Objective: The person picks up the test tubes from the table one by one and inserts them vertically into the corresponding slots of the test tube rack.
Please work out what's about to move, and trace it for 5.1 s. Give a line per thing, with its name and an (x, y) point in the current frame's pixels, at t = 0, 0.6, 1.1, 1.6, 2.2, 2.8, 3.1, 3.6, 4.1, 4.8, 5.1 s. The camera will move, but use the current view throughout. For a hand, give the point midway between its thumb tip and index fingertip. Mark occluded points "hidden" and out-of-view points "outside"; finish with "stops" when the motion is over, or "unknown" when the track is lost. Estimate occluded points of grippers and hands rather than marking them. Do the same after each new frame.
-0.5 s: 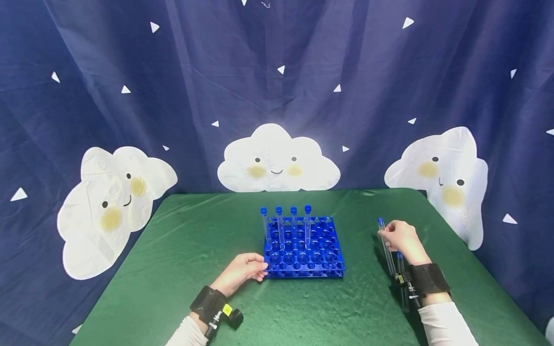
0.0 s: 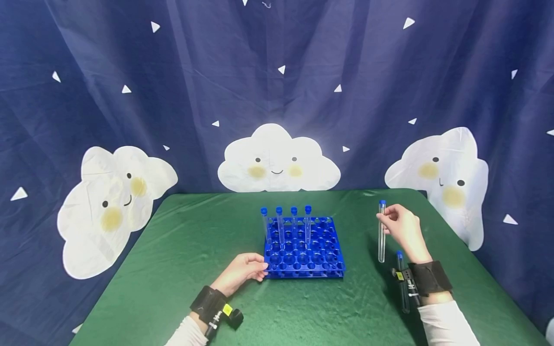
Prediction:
clear test tube with blue cap: (382, 232) (354, 217) (331, 217) (323, 221) (321, 227) stops
right hand: (383, 215) (355, 204) (333, 207) (326, 213) (323, 219) (326, 219) (341, 219) (375, 230) (399, 256) (402, 264) (401, 263)

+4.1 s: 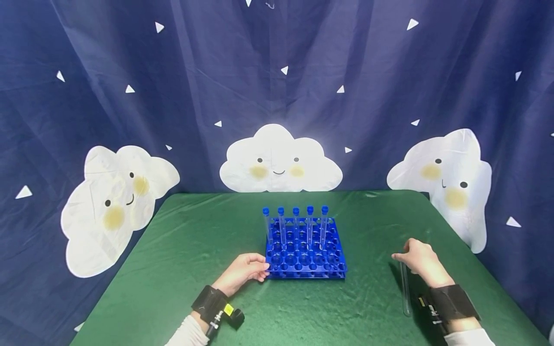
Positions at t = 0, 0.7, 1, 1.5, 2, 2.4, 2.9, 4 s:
clear test tube with blue cap: (404, 284) (405, 283) (404, 282) (399, 271) (381, 254) (367, 237) (359, 224) (340, 228)
right hand: (401, 257) (404, 266) (403, 265) (396, 250) (380, 233) (370, 216) (362, 206) (343, 214)

